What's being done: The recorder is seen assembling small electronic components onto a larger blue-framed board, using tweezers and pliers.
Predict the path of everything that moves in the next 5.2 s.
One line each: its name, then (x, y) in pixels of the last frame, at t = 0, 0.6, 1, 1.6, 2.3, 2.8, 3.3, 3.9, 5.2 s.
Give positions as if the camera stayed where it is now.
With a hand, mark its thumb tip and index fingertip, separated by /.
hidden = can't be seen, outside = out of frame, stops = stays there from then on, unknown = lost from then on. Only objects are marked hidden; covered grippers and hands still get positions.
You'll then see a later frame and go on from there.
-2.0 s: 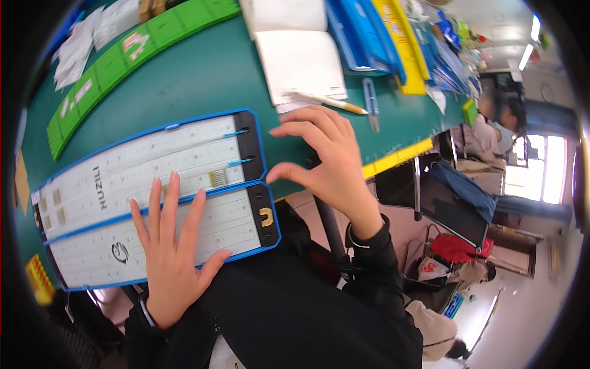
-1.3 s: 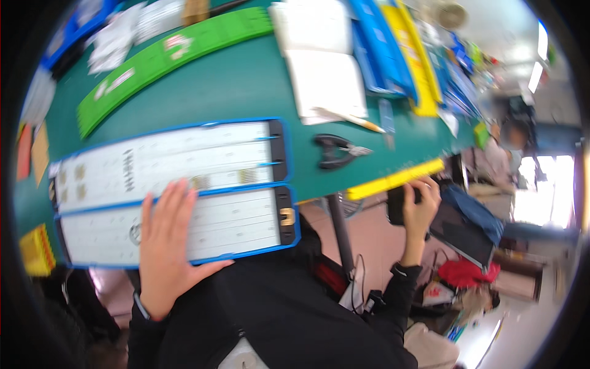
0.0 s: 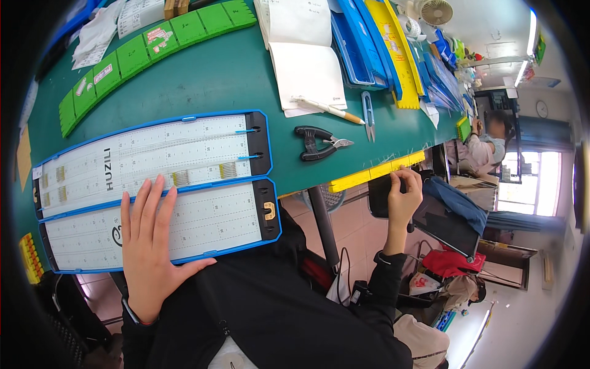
thin clear fishing line with hooks: hidden (404, 164) (406, 165) (397, 172) (399, 167) (209, 229) (140, 139) (62, 192) (53, 193)
right hand: (395, 175)/(397, 174) (395, 175)/(398, 171) (399, 173)/(401, 170) (396, 176)/(399, 176) (396, 178)/(398, 178) (340, 26)/(312, 1) (222, 53)/(211, 47) (112, 151)/(108, 150) (58, 188)/(58, 183)

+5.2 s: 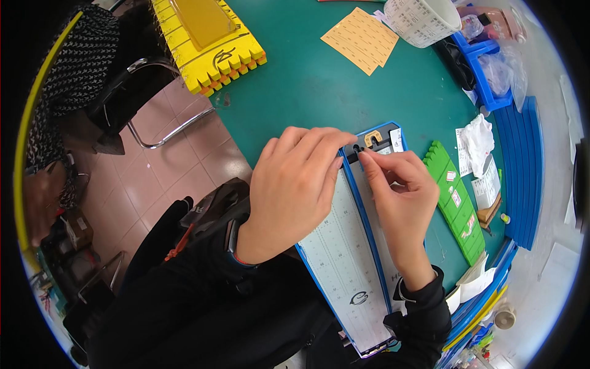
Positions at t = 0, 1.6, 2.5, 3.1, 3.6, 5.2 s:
thin clear fishing line with hooks: (360, 151) (373, 188) (365, 159) (365, 165) (366, 156) (364, 155)
left hand: (333, 160)/(349, 141) (357, 190)/(361, 182) (332, 159)/(346, 137) unknown
right hand: (366, 160)/(367, 154) (375, 199)/(381, 187) (371, 163)/(373, 161) (370, 169)/(374, 171) (369, 162)/(373, 164) (369, 162)/(372, 163)

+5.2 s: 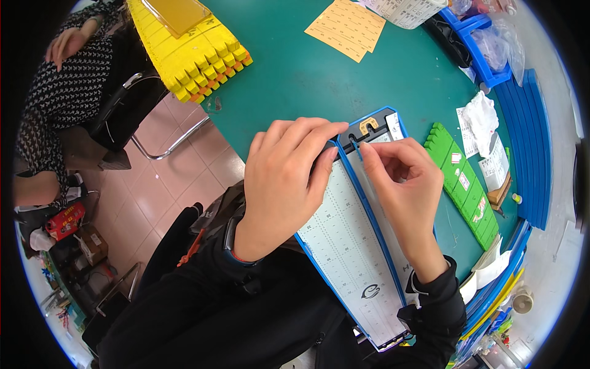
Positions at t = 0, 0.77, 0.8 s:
thin clear fishing line with hooks: (361, 145) (392, 218) (396, 224)
right hand: (366, 151)/(370, 152) (396, 223)/(401, 222) (401, 232)/(406, 228)

